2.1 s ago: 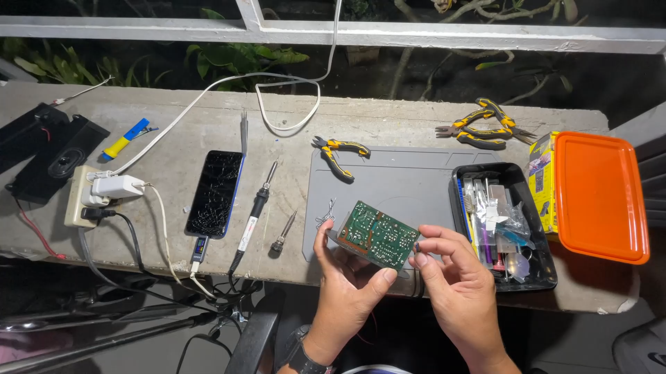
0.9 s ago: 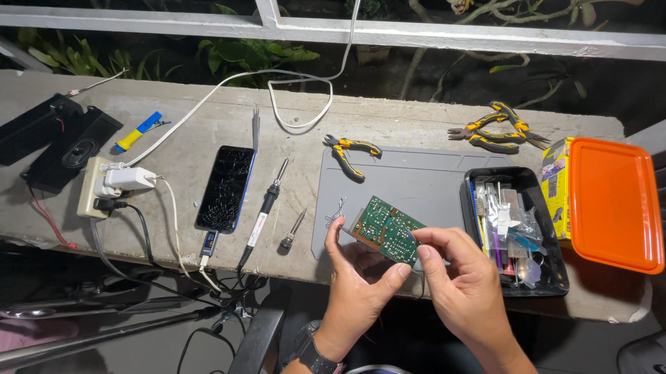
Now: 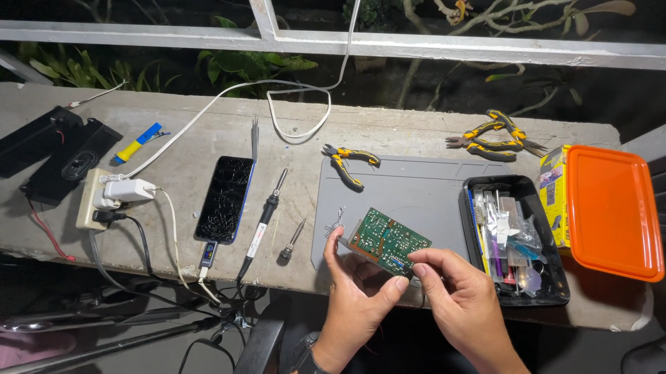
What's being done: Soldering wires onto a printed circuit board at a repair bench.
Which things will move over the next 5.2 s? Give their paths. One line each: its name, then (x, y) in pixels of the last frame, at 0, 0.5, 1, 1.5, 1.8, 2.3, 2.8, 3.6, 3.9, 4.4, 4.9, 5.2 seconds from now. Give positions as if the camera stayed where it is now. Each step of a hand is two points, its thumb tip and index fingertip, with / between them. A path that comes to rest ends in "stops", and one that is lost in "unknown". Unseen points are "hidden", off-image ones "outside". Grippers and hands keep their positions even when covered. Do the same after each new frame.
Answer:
short black cable with blue and yellow wire ends: (405, 264) (400, 256) (389, 249) (398, 263) (400, 264) (402, 262) (403, 257) (403, 253) (403, 253) (424, 248) (423, 260) (422, 260)
left hand: (400, 281)/(342, 228) (400, 280)/(345, 230) (398, 281)/(342, 229) (399, 279)/(343, 227) (403, 279)/(344, 226) (403, 280)/(343, 226) (401, 280)/(343, 223) (398, 277)/(345, 223) (399, 277)/(347, 221) (386, 259)/(349, 197) (369, 238)/(370, 199) (367, 234)/(375, 209)
right hand: (419, 268)/(410, 262) (413, 266)/(401, 255) (400, 258)/(391, 250) (408, 268)/(399, 260) (412, 269)/(403, 262) (415, 268)/(403, 259) (415, 264)/(405, 255) (411, 266)/(403, 247) (409, 264)/(400, 249) (433, 260)/(423, 241) (430, 269)/(423, 262) (428, 268)/(421, 261)

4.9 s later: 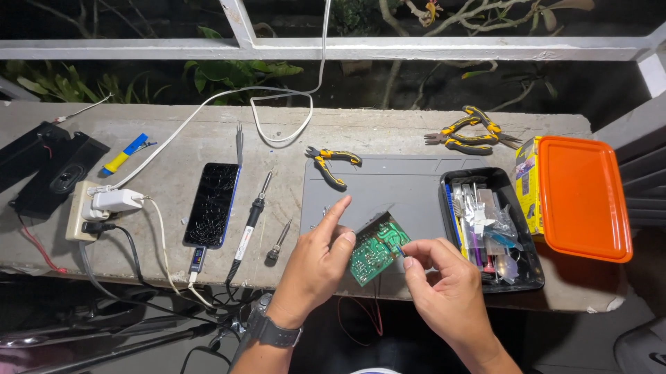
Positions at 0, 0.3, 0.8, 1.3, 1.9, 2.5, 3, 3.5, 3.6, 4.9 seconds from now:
short black cable with blue and yellow wire ends: (402, 252) (402, 253) (408, 261) (404, 268) (413, 287) (409, 308) (408, 304) (408, 304) (407, 303) (364, 272)
left hand: (347, 234)/(349, 197) (347, 231)/(355, 206) (384, 270)/(378, 235) (372, 250)/(372, 228) (410, 298)/(412, 284) (415, 313)/(412, 311) (414, 315)/(408, 312) (410, 315)/(405, 311) (409, 313)/(404, 311) (366, 275)/(364, 277)
right hand: (409, 261)/(402, 255) (408, 261)/(401, 254) (412, 269)/(407, 267) (407, 274)/(408, 276) (416, 283)/(416, 283) (409, 300)/(402, 301) (410, 302)/(411, 307) (414, 300)/(413, 307) (413, 298)/(413, 307) (395, 238)/(387, 230)

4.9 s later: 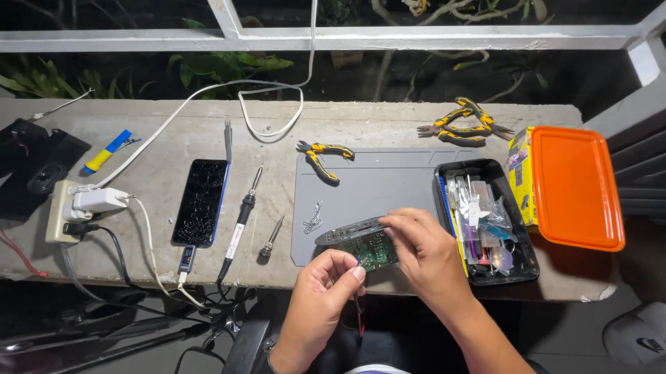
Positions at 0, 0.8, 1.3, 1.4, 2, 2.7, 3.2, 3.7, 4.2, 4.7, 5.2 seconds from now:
green circuit board with black oval faceplate: (364, 242) (348, 245) (348, 245) (348, 245) (350, 243) (350, 243) (350, 243) (350, 243) (354, 244) (355, 244) (362, 244)
short black cable with blue and yellow wire ends: (359, 266) (345, 273) (350, 277) (352, 278) (359, 281) (360, 286) (362, 284) (388, 271) (399, 265) (392, 269) (392, 272)
left hand: (362, 269)/(359, 272) (347, 281)/(343, 281) (352, 286)/(349, 288) (354, 286)/(350, 287) (364, 291)/(354, 281) (364, 292)/(357, 290) (363, 287)/(358, 289) (330, 263)/(327, 251) (325, 239)/(316, 232) (322, 263)/(303, 246) (328, 263)/(313, 246)
right hand: (390, 231)/(381, 223) (383, 240)/(380, 236) (382, 248)/(379, 242) (382, 250)/(379, 243) (376, 294)/(372, 283) (373, 308)/(373, 307) (375, 304)/(373, 302) (400, 288)/(398, 288) (407, 279)/(401, 273) (394, 282)/(391, 271) (396, 284)/(392, 273)

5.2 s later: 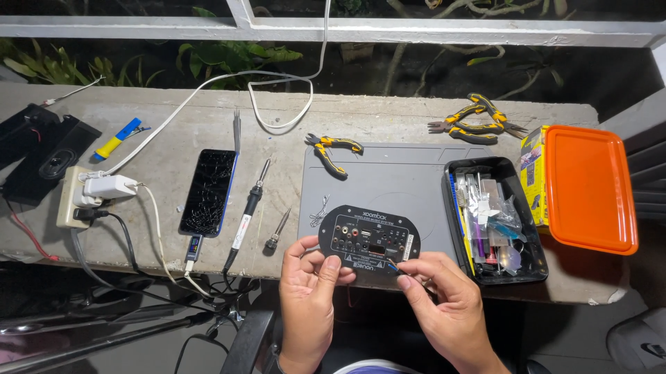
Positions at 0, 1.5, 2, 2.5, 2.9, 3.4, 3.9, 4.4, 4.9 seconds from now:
green circuit board with black oval faceplate: (368, 240) (365, 249) (351, 247) (358, 237) (359, 235) (353, 224) (362, 227) (370, 249) (372, 248)
short black cable with blue and yellow wire ends: (398, 269) (413, 254) (428, 264) (415, 264) (411, 265) (412, 259) (422, 248) (421, 254) (399, 268)
left hand: (333, 258)/(319, 240) (337, 254)/(339, 241) (320, 244)/(325, 239) (336, 273)/(339, 250) (340, 251)/(342, 248) (340, 253)/(335, 253) (345, 260)/(338, 257) (330, 248)/(337, 241) (340, 234)/(345, 231)
right hand: (402, 281)/(398, 270) (417, 264)/(411, 259) (437, 270)/(427, 261) (424, 275)/(415, 261) (420, 276)/(412, 262) (420, 272)/(413, 256) (429, 265)/(430, 249) (431, 264)/(424, 254) (419, 274)/(406, 268)

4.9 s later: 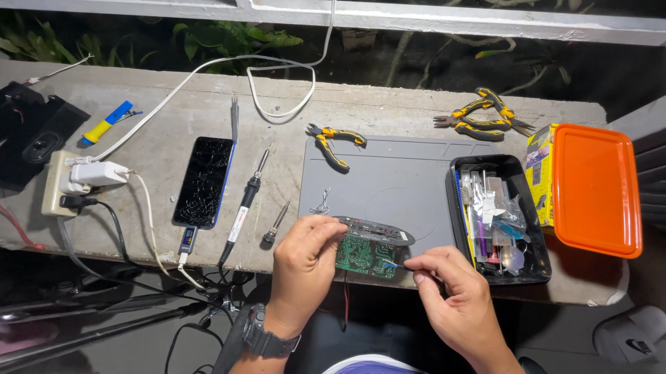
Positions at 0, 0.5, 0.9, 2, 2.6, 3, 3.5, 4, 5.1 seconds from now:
green circuit board with black oval faceplate: (371, 246) (370, 241) (372, 222) (365, 226) (351, 225) (372, 197) (367, 223) stops
short black cable with blue and yellow wire ends: (399, 267) (396, 264) (411, 241) (399, 259) (342, 252) (331, 243) (328, 232) (338, 239) (333, 241)
left hand: (339, 232)/(345, 229) (336, 228)/(342, 225) (342, 214)/(346, 214) (387, 279)/(388, 265) (345, 261)/(349, 267) (333, 255)/(336, 254) (325, 243)/(329, 236) (333, 246)/(337, 241) (326, 247)/(332, 247)
right hand: (419, 274)/(405, 268) (408, 274)/(400, 263) (417, 255)/(415, 243) (405, 272)/(404, 262) (341, 228)/(340, 206) (392, 168)/(386, 152) (397, 234)/(397, 222) (397, 250)/(403, 230) (402, 254)/(404, 239)

